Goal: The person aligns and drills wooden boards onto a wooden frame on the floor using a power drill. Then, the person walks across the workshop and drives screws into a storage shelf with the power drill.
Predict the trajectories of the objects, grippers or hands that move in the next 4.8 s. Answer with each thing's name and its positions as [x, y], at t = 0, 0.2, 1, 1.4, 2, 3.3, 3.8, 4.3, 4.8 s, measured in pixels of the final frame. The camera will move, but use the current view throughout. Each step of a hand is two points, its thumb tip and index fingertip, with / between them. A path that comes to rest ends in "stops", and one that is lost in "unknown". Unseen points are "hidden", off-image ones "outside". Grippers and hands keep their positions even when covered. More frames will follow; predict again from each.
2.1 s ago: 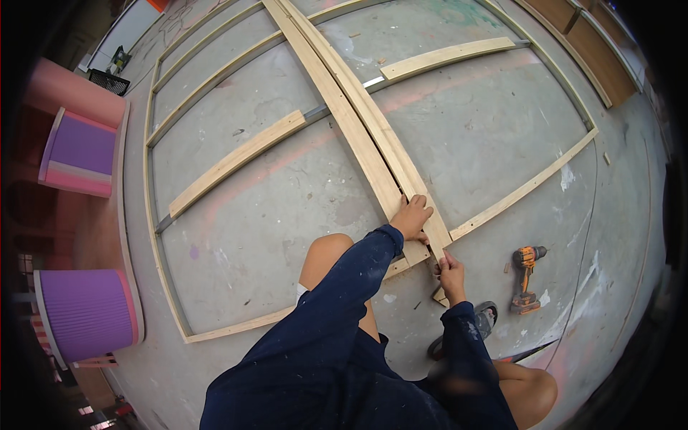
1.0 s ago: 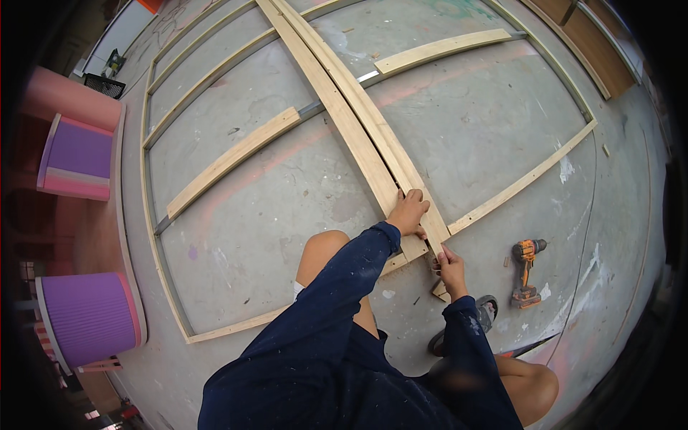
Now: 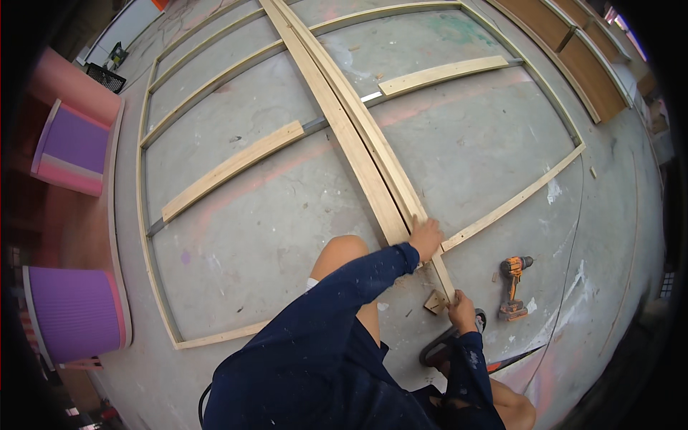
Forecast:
long narrow wooden strip: [368, 127] [359, 124] [361, 123] [356, 123] [362, 125] outside stops
left hand: [430, 245]/[435, 236] [419, 232]/[425, 222] [425, 247]/[430, 240] [420, 249]/[426, 240] [420, 249]/[423, 241] [377, 259]/[375, 251] [526, 25]/[520, 29] [430, 29]/[425, 30] outside/[454, 1]
right hand: [447, 302]/[453, 292] [449, 304]/[455, 294] [448, 317]/[452, 312] [442, 312]/[449, 306] [477, 344]/[484, 320] [543, 384]/[544, 383] [621, 248]/[617, 244] [599, 158]/[597, 160] [559, 21]/[556, 21]

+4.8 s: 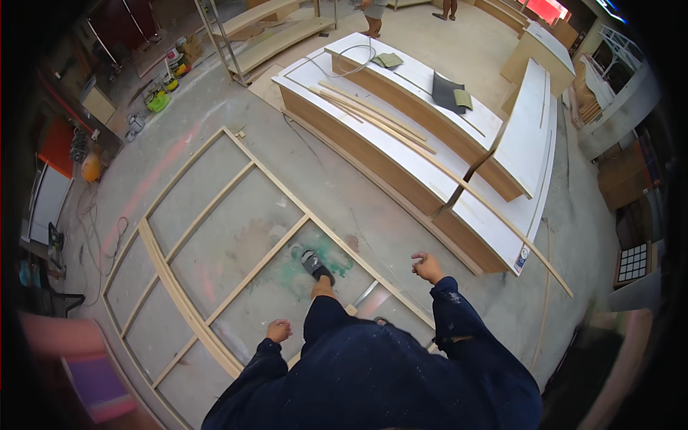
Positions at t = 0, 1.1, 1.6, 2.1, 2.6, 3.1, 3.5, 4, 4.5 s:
orange and black cordless drill: outside outside outside outside outside outside outside outside [364, 426]
left hand: [289, 322]/[290, 322] [289, 263]/[292, 269] [356, 278]/[356, 282] [255, 261]/[258, 264] [393, 230]/[394, 234] [417, 261]/[419, 265] [447, 369]/[446, 368] [455, 341]/[455, 336] [464, 382]/[463, 375]
right hand: [417, 264]/[414, 258] [385, 150]/[387, 148] [306, 141]/[304, 143] [284, 146]/[283, 151] [235, 198]/[236, 200] [318, 348]/[320, 353] [352, 408]/[349, 408] [361, 415]/[361, 413] [351, 418]/[352, 418]

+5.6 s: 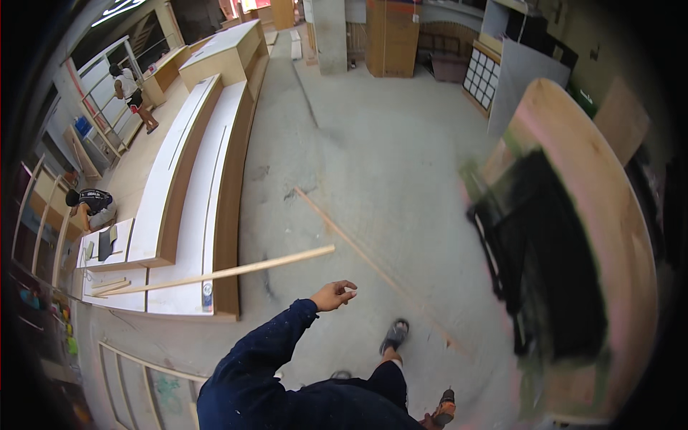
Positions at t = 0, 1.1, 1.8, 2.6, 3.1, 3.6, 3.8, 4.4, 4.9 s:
orange and black cordless drill: [443, 411] hidden [344, 78] [312, 67] [301, 48] [300, 44] [300, 37] [298, 28] [296, 23]
left hand: [351, 293]/[351, 290] [313, 119]/[312, 123] [275, 147]/[272, 151] [257, 91]/[257, 92] [263, 66]/[263, 67] [269, 40]/[269, 42] [270, 39]/[268, 41] [268, 41]/[268, 42] [265, 36]/[263, 39]
right hand: [424, 408]/[434, 404] [418, 193]/[421, 196] [342, 85]/[345, 85] [312, 73]/[314, 73] [300, 53]/[302, 53] [300, 47]/[302, 47] [300, 40]/[302, 40] [295, 34]/[297, 34] [295, 25]/[296, 25]

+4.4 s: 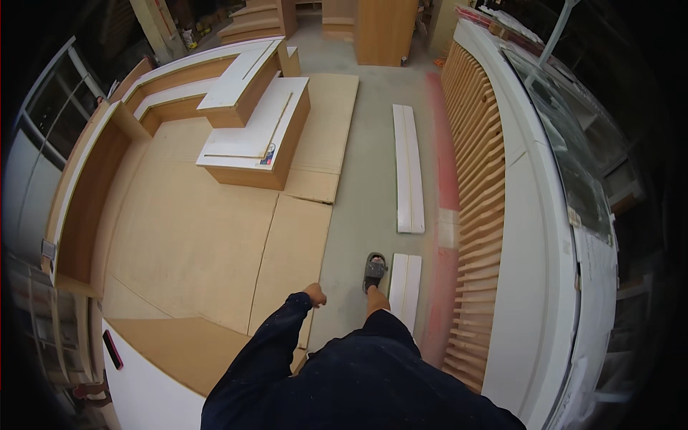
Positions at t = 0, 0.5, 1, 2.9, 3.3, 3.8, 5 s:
orange and black cordless drill: [447, 336] [457, 223] hidden [301, 25] [278, 26] [256, 34] [227, 35]
left hand: [321, 305]/[320, 302] [315, 234]/[310, 232] [340, 120]/[342, 118] [273, 49]/[275, 51] [248, 52]/[248, 55] [209, 56]/[210, 56] [194, 45]/[195, 46]
right hand: [422, 362]/[426, 366] [448, 228]/[452, 231] [435, 174]/[435, 178] [301, 25]/[304, 25] [278, 28]/[280, 27] [251, 37]/[255, 37] [224, 35]/[227, 36]

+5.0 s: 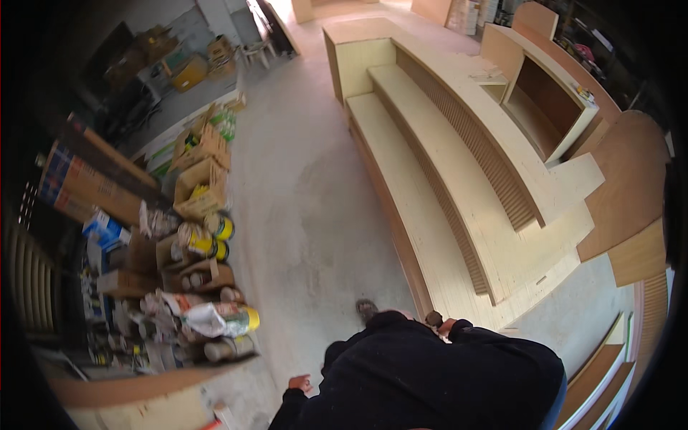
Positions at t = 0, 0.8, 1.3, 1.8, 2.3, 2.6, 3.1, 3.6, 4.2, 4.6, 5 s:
orange and black cordless drill: [435, 321] [360, 215] [334, 119] [329, 104] [331, 72] [345, 49] [360, 33] [372, 21] [384, 14] [391, 10] [395, 6]
left hand: [310, 382]/[310, 377] [251, 160]/[257, 155] [252, 165]/[253, 170] [264, 80]/[267, 78] [267, 79]/[266, 81] [277, 70]/[276, 72] [326, 17]/[329, 16] [314, 29]/[313, 31] outside outside outside
right hand: [436, 334]/[443, 330] [354, 226]/[360, 228] [332, 123]/[337, 124] [320, 108]/[324, 111] [326, 73]/[328, 76] [341, 50]/[343, 52] [342, 52]/[343, 54] [368, 22]/[370, 23] [373, 25]/[375, 26] [389, 10]/[389, 11] [392, 6]/[392, 7]

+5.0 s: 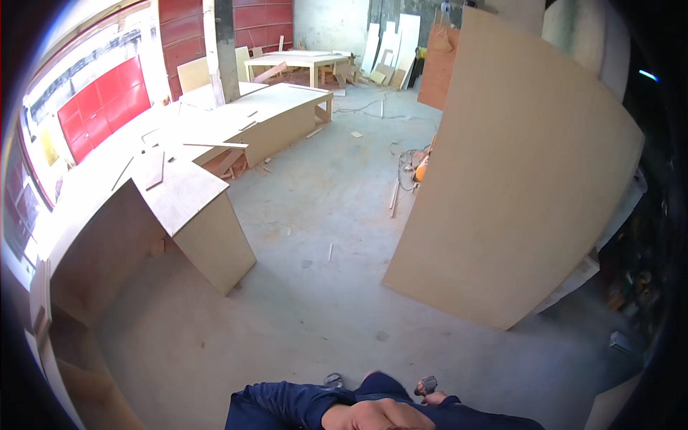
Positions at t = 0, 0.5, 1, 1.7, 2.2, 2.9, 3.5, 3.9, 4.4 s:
orange and black cordless drill: [428, 389] [410, 300] [390, 224] [381, 183] [391, 147] [419, 126] [454, 104] [457, 111] [466, 121]
left hand: outside [363, 99]/[363, 98] [311, 63]/[309, 63] [358, 62]/[361, 63] [375, 59]/[376, 60] [417, 98]/[418, 102] [455, 104]/[455, 108] [460, 112]/[459, 114] [467, 122]/[465, 124]
right hand: [423, 402]/[427, 405] [406, 323]/[409, 326] [384, 228]/[387, 231] [375, 183]/[377, 187] [385, 145]/[387, 149] [415, 124]/[419, 128] [446, 102]/[453, 104] [452, 107]/[455, 109] [457, 134]/[459, 137]

